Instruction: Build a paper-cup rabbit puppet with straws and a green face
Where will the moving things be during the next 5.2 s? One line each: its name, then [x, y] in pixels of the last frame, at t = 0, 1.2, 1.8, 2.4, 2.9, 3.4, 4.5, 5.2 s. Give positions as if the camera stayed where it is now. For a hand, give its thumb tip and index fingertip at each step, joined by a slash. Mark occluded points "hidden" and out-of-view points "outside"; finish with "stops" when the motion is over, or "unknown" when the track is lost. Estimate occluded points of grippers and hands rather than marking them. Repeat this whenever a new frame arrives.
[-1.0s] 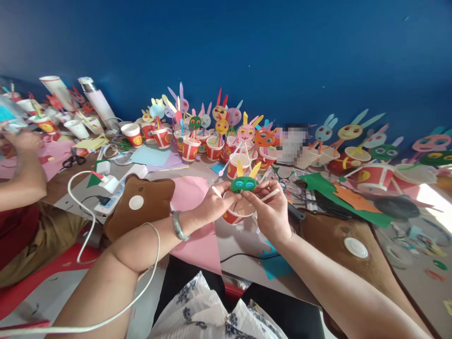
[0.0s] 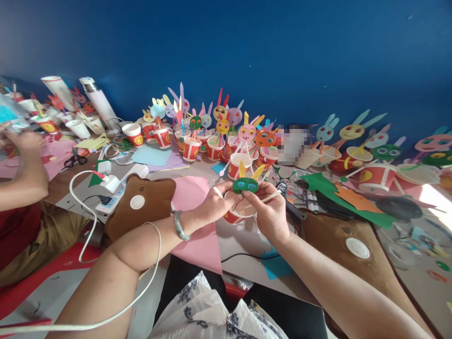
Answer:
right hand: [245, 191]/[251, 186] [244, 191]/[245, 191] [245, 191]/[247, 191] [243, 191]/[241, 190] stops

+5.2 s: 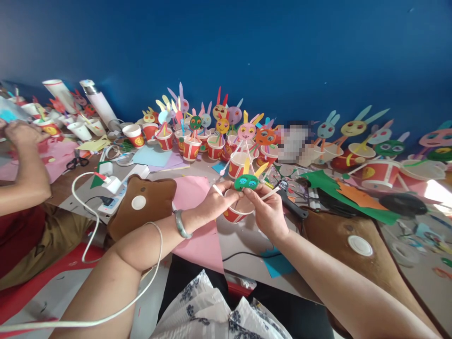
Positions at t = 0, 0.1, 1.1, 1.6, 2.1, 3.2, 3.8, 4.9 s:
right hand: [245, 189]/[243, 187] [245, 188]/[244, 187] [244, 189]/[244, 186] [245, 189]/[247, 187] [243, 191]/[241, 189] [243, 190]/[243, 183] [244, 188]/[244, 188] [245, 189]/[244, 177]

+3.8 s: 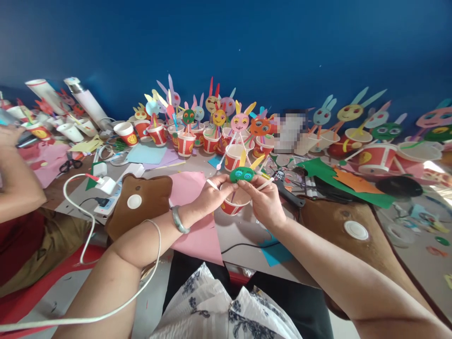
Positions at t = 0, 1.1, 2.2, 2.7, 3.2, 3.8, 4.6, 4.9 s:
red paper cup with straw arms: [234, 201] [233, 197] [238, 177] [237, 178] [230, 182] [230, 183] stops
green paper rabbit face with yellow ears: [242, 175] [239, 169] [242, 153] [239, 153] [229, 161] [229, 162] [232, 163] [229, 165]
left hand: [238, 184]/[238, 185] [238, 181]/[239, 182] [226, 167]/[221, 152] [198, 153]/[201, 159] [220, 159]/[218, 156] [220, 162]/[216, 165] [236, 173]/[233, 168] [235, 171]/[230, 171]
right hand: [239, 180]/[239, 181] [240, 181]/[238, 169] [230, 185]/[238, 176] [230, 186]/[238, 175] [225, 191]/[234, 185] [224, 191]/[233, 184] [226, 194]/[232, 179] [223, 195]/[230, 179]

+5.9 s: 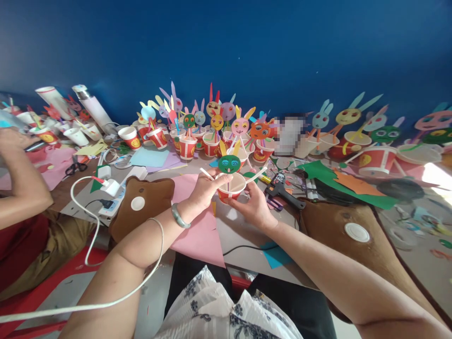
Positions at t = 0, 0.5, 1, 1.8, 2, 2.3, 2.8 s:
red paper cup with straw arms: [230, 188] [231, 188] [229, 188] [231, 188] [230, 190] [234, 199] [232, 202]
green paper rabbit face with yellow ears: [229, 165] [232, 166] [227, 166] [230, 166] [229, 165] [241, 176] [250, 171]
left hand: [236, 173]/[231, 175] [235, 174]/[235, 173] [234, 174]/[231, 175] [234, 175]/[232, 173] [232, 174]/[230, 175] [240, 185]/[239, 186] [236, 191]/[237, 190]
right hand: [225, 196]/[233, 181] [225, 197]/[233, 182] [225, 198]/[231, 181] [225, 196]/[232, 179] [233, 197]/[240, 169] [248, 177]/[249, 170] [254, 168]/[259, 172]

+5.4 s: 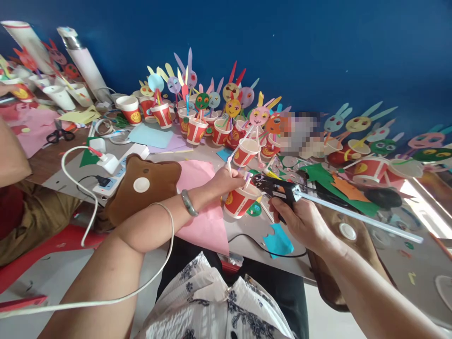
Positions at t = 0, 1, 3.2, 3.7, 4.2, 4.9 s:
right hand: [271, 195]/[275, 216] [275, 193]/[272, 205] [270, 193]/[273, 210] [270, 191]/[269, 206] [269, 193]/[267, 206] [272, 190]/[279, 213]

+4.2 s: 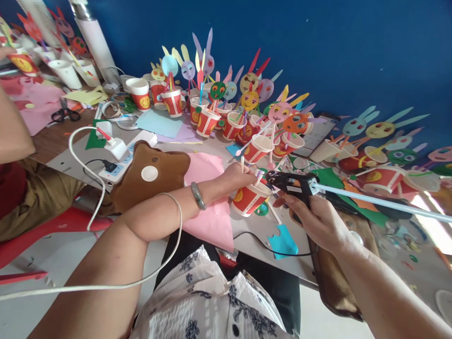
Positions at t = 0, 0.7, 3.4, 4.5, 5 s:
black hot glue gun: [293, 186] [299, 185] [300, 195] [291, 195] [292, 194]
left hand: [256, 181]/[245, 179] [258, 183]/[245, 181] [263, 178]/[252, 182] stops
right hand: [284, 193]/[278, 206] [288, 191]/[290, 215] [327, 205]/[325, 205] [305, 202]/[305, 195] [310, 201]/[305, 205]

